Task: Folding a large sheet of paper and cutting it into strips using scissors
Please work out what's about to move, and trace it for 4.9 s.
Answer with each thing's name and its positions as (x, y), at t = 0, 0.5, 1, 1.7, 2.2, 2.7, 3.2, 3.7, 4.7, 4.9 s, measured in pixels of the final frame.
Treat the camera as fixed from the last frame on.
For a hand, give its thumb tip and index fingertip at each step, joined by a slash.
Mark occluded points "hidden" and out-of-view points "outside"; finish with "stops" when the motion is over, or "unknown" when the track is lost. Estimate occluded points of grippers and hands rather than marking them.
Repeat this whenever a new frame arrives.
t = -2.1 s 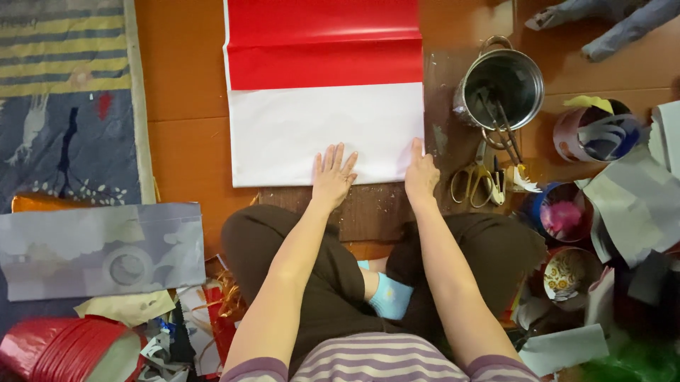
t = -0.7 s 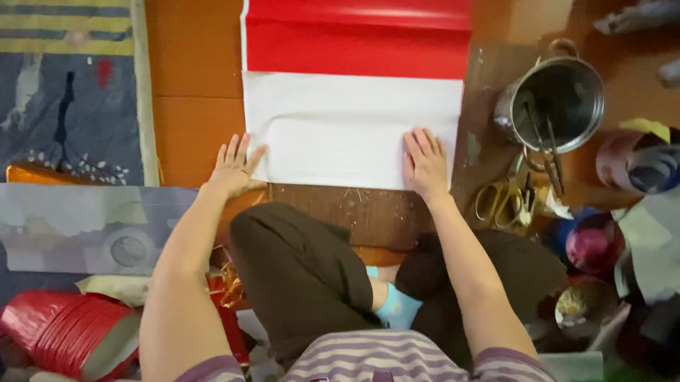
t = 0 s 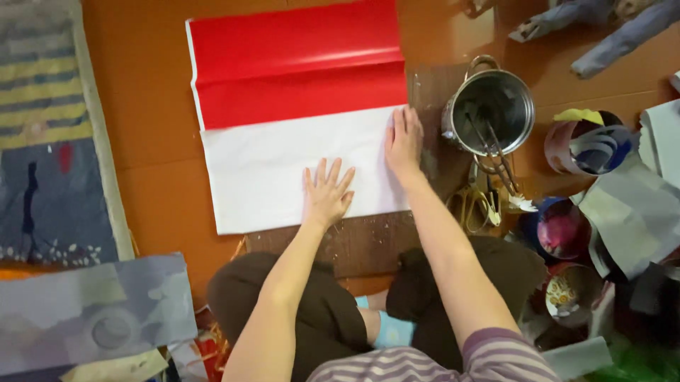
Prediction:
large red and white paper sheet: (303, 117) (306, 116) (309, 116) (316, 167) (316, 167) (318, 171) (323, 175) (323, 169) (322, 161) (323, 161)
left hand: (353, 192)/(356, 169) (350, 187)/(350, 163) (353, 189)/(352, 164) (315, 186)/(300, 171) (187, 205)/(205, 202) (225, 222)/(219, 217) (201, 143)/(204, 160) (223, 143)/(234, 153) (226, 173)/(208, 162) (227, 195)/(211, 176)
right hand: (391, 128)/(394, 110) (387, 29)/(402, 32) (400, 57)/(388, 37) (417, 187)/(409, 183) (402, 195)/(404, 188) (408, 200)/(412, 197) (409, 198)/(414, 194) (415, 198)/(418, 189) (407, 196)/(410, 190) (412, 193)/(414, 186)

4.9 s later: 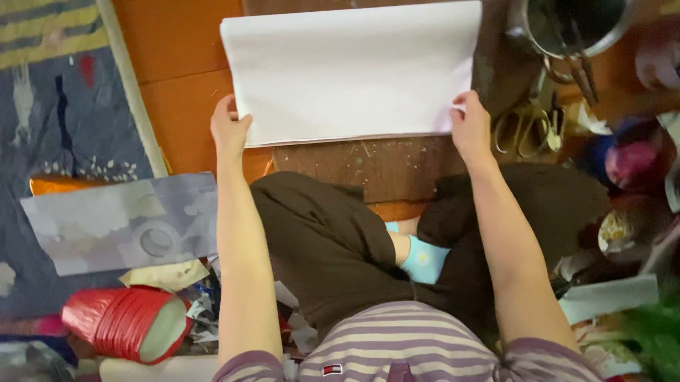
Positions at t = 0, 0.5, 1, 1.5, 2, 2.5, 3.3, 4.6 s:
large red and white paper sheet: (351, 74) (351, 70) (349, 76) (351, 87) (341, 89) (345, 89) (363, 144) (348, 254)
left hand: (249, 116)/(230, 94) (247, 119)/(230, 92) (255, 128)/(244, 123) (254, 129)/(224, 100) (349, 66)/(342, 37) (343, 54)/(342, 39) (369, 143)/(370, 148) (355, 241)/(355, 242)
right hand: (453, 111)/(456, 102) (453, 115)/(452, 109) (454, 120)/(467, 110) (452, 122)/(463, 112) (447, 119)/(456, 106) (366, 53)/(368, 28) (391, 146)/(377, 125) (403, 267)/(385, 257)

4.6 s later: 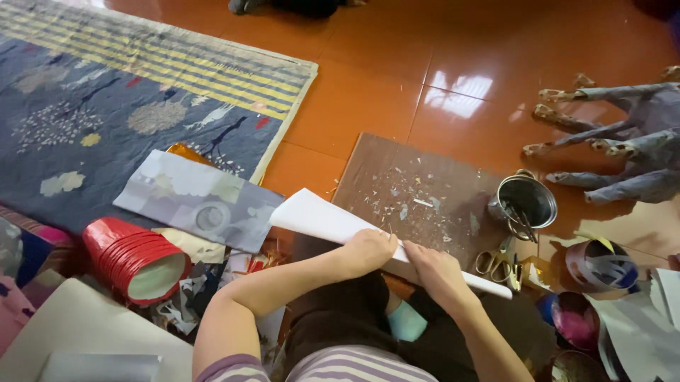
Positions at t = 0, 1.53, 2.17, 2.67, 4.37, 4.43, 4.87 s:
large red and white paper sheet: (382, 244) (460, 222) (451, 238) (450, 204) (415, 205) stops
left hand: (388, 242)/(387, 244) (395, 198)/(398, 199) (399, 190)/(393, 190) (380, 182)/(381, 177) (283, 324)/(287, 303) (262, 321)/(274, 298) (265, 278)/(262, 255)
right hand: (420, 258)/(409, 250) (457, 233)/(465, 222) (466, 256)/(467, 244) (440, 227)/(447, 221) (364, 301)/(369, 293) (363, 297)/(368, 292) (371, 296)/(377, 300)

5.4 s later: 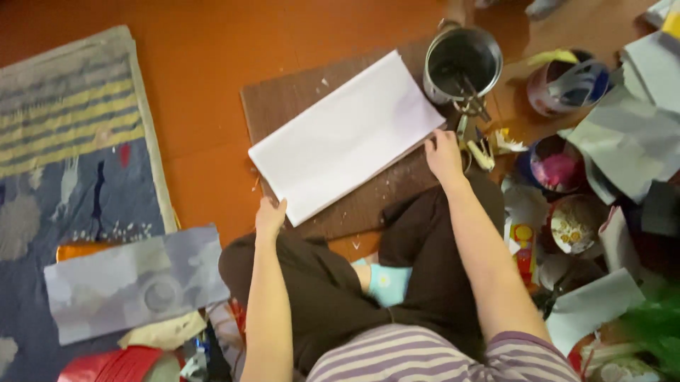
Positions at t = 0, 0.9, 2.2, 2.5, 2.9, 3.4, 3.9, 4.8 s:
large red and white paper sheet: (345, 136) (334, 149) (336, 144) (338, 144) (344, 150) (341, 152) (340, 147) (338, 148)
left hand: (288, 200)/(274, 202) (265, 195)/(254, 192) (255, 184)/(254, 184) (260, 187)/(262, 189) (263, 186)/(256, 189) (269, 190)/(261, 191) (265, 188)/(257, 188) (263, 190)/(251, 190)
right hand: (423, 143)/(430, 133) (421, 157)/(429, 140) (470, 137)/(475, 138) (475, 135)/(480, 137) (475, 145)/(480, 146) (480, 149)/(492, 148) (475, 142)/(498, 130) (490, 123)/(483, 128)

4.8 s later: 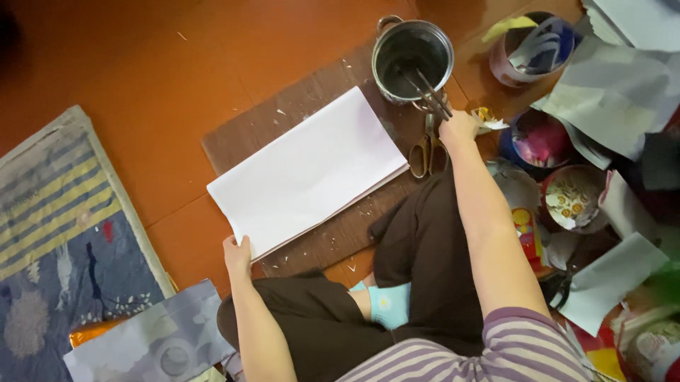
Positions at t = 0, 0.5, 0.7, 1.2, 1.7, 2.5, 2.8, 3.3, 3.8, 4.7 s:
black-handled scissors: (559, 288) (559, 288) (559, 288) (559, 288) (561, 279) (426, 236) (317, 244) (330, 240) stops
gold-handled scissors: (426, 151) (426, 151) (426, 151) (426, 151) (426, 151) (426, 151) (426, 151) (418, 153) (417, 154) (380, 153)
left hand: (243, 234)/(233, 236) (246, 242)/(235, 238) (248, 248)/(239, 240) (249, 277)/(237, 280) (247, 276)/(233, 280) (239, 270)/(236, 270) (232, 272)/(234, 270) (231, 266)/(230, 262) (245, 261)/(240, 256) (264, 254)/(255, 238)
right hand: (448, 118)/(444, 124) (439, 135)/(443, 136) (425, 161)/(427, 161) (465, 229)/(464, 215) (535, 292)/(555, 280) (415, 253)/(426, 221) (342, 254)/(320, 237) (407, 170)/(412, 163) (403, 159)/(427, 140) (361, 226)/(357, 215)

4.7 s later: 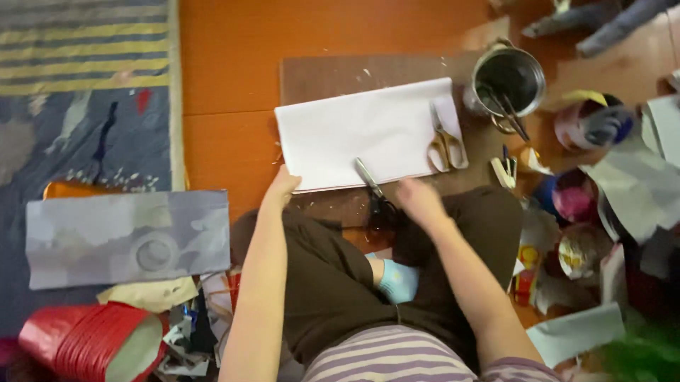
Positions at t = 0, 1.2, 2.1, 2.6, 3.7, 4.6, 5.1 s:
black-handled scissors: (375, 195) (331, 218) (324, 204) (322, 191) (315, 158) (308, 147) (302, 134)
left hand: (306, 178)/(300, 162) (314, 180)/(297, 166) (313, 179)/(295, 167) (315, 177)/(297, 161) (313, 164)/(292, 143) (301, 162)/(287, 138) (306, 158)/(291, 134)
right hand: (403, 192)/(402, 182) (326, 215)/(322, 220) (310, 206)/(315, 212) (309, 192)/(312, 198) (298, 154)/(307, 143) (292, 150)/(304, 130) (285, 139)/(298, 117)

